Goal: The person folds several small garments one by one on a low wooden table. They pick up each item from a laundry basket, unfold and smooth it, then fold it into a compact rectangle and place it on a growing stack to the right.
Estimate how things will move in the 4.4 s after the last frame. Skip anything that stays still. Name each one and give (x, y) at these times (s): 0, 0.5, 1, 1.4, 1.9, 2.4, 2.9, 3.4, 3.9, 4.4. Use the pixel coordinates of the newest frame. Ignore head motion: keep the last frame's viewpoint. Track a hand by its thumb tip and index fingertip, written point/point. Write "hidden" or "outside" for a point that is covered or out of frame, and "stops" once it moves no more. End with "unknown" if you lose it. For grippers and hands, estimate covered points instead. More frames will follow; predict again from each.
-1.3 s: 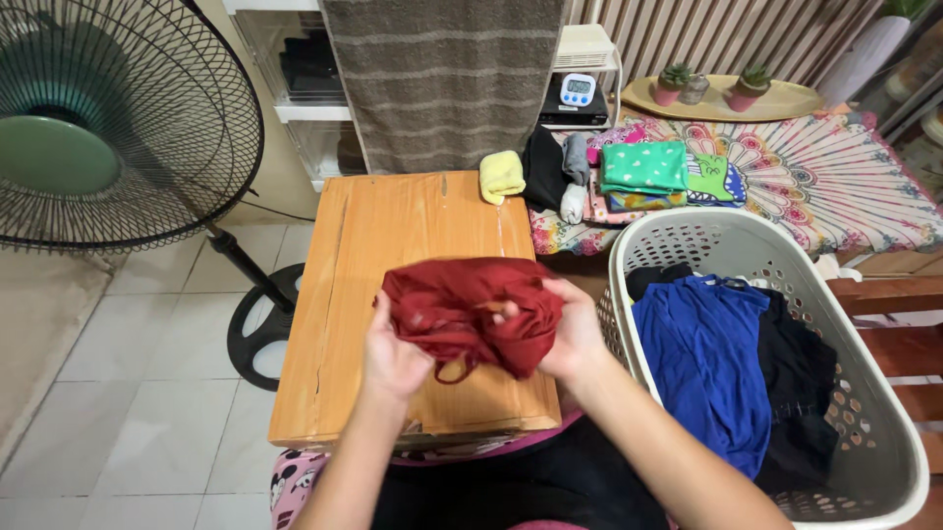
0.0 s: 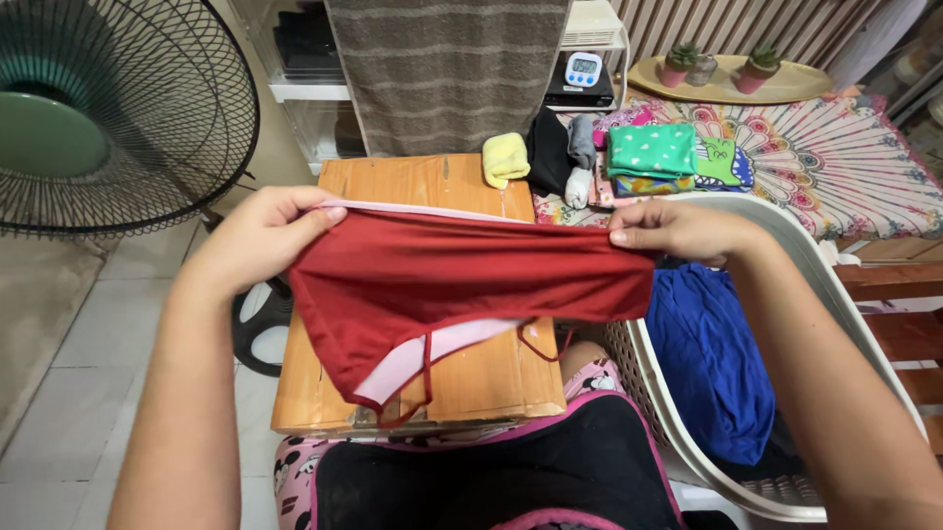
red camisole with pink lining: (457, 277) (441, 288) (439, 311) (453, 296) (465, 290) (573, 243) (482, 293) (438, 286) stops
left hand: (337, 215)/(354, 223) (266, 195)/(292, 233) (289, 229)/(302, 251) (306, 274)/(304, 271) (307, 269)/(304, 265) (383, 298)/(376, 288) (433, 380)/(421, 382) (402, 392)/(390, 361) (407, 386)/(417, 383) (401, 400)/(411, 393)
right hand: (613, 239)/(613, 253) (601, 296)/(602, 305) (611, 306)/(605, 284) (629, 261)/(627, 249) (635, 265)/(631, 252) (773, 118)/(765, 104) (444, 137)/(434, 136) (507, 259)/(498, 261) (553, 308)/(563, 303) (597, 294)/(590, 278)

